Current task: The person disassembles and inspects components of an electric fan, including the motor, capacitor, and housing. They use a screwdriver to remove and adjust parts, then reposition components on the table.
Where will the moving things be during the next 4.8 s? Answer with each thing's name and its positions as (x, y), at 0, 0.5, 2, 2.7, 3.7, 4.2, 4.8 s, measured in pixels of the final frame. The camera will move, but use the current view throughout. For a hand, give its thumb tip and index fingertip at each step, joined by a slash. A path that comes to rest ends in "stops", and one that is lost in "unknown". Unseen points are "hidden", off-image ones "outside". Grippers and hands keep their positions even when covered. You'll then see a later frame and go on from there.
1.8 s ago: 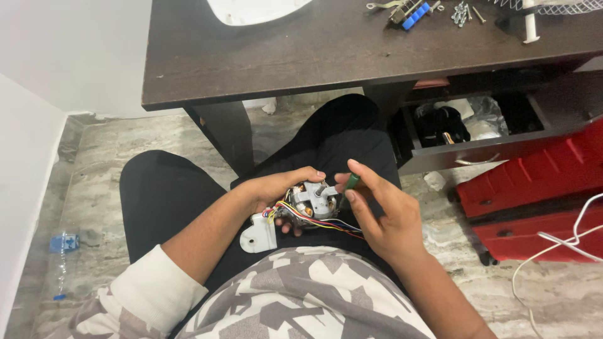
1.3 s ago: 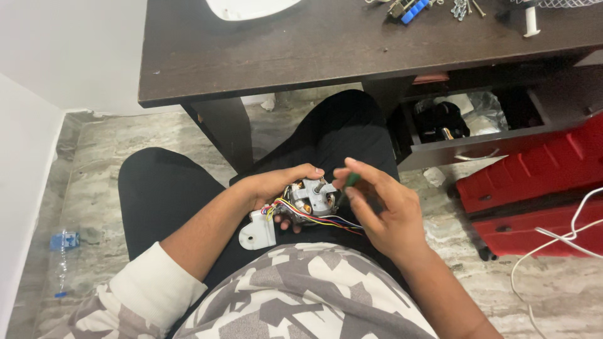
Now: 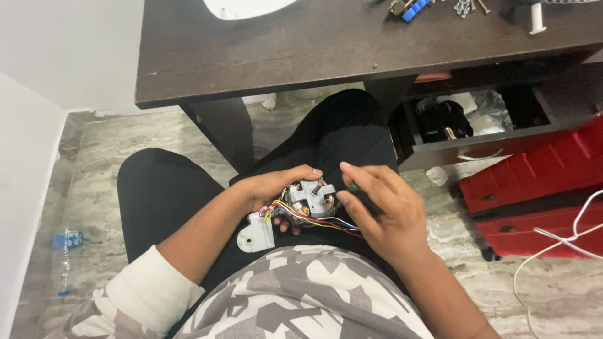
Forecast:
right hand: (344, 195)/(347, 166) (351, 195)/(349, 164) (362, 198)/(343, 168) (344, 200)/(352, 184) (344, 202)/(343, 173) (351, 195)/(353, 170) (346, 195)/(347, 166)

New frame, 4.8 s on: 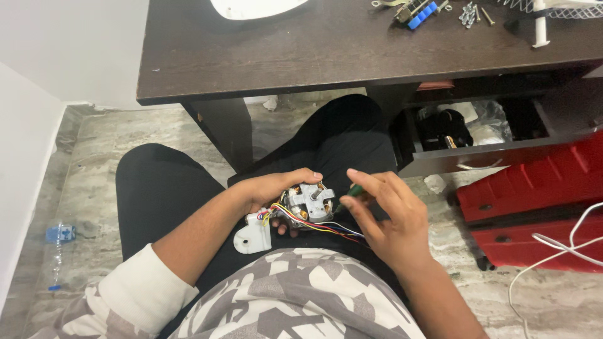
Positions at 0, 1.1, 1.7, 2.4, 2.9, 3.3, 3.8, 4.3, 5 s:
right hand: (347, 198)/(350, 169) (357, 197)/(359, 170) (351, 202)/(355, 172) (343, 196)/(348, 171) (356, 196)/(351, 166) (354, 204)/(355, 181) (350, 197)/(349, 177) (336, 203)/(341, 176) (340, 200)/(349, 170)

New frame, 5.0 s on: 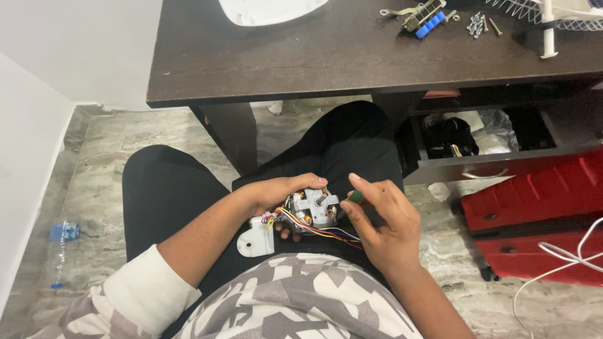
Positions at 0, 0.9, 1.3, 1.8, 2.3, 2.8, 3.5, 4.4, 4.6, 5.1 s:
fan motor with wires and white bracket: (311, 209) (310, 216) (319, 222) (310, 181) (316, 168) (308, 169) (323, 176) (329, 168) (328, 165) (326, 164)
green screwdriver: (351, 199) (359, 206) (378, 209) (400, 141) (385, 56) (382, 49) stops
long metal screw: (495, 26) (495, 26) (495, 26) (495, 26) (495, 26) (497, 22) (461, 71) hidden hidden hidden
left hand: (323, 180)/(318, 221) (326, 190)/(317, 222) (327, 195)/(329, 218) (316, 150)/(331, 163) (307, 148)/(321, 156) (294, 153)/(306, 156) (309, 167)/(319, 163) (316, 158)/(329, 164) stops
right hand: (345, 206)/(355, 176) (352, 209)/(362, 187) (372, 213)/(387, 194) (396, 145)/(409, 151) (378, 66)/(393, 63) (501, 27)/(512, 21) (480, 79)/(484, 83) (324, 191)/(326, 182) stops

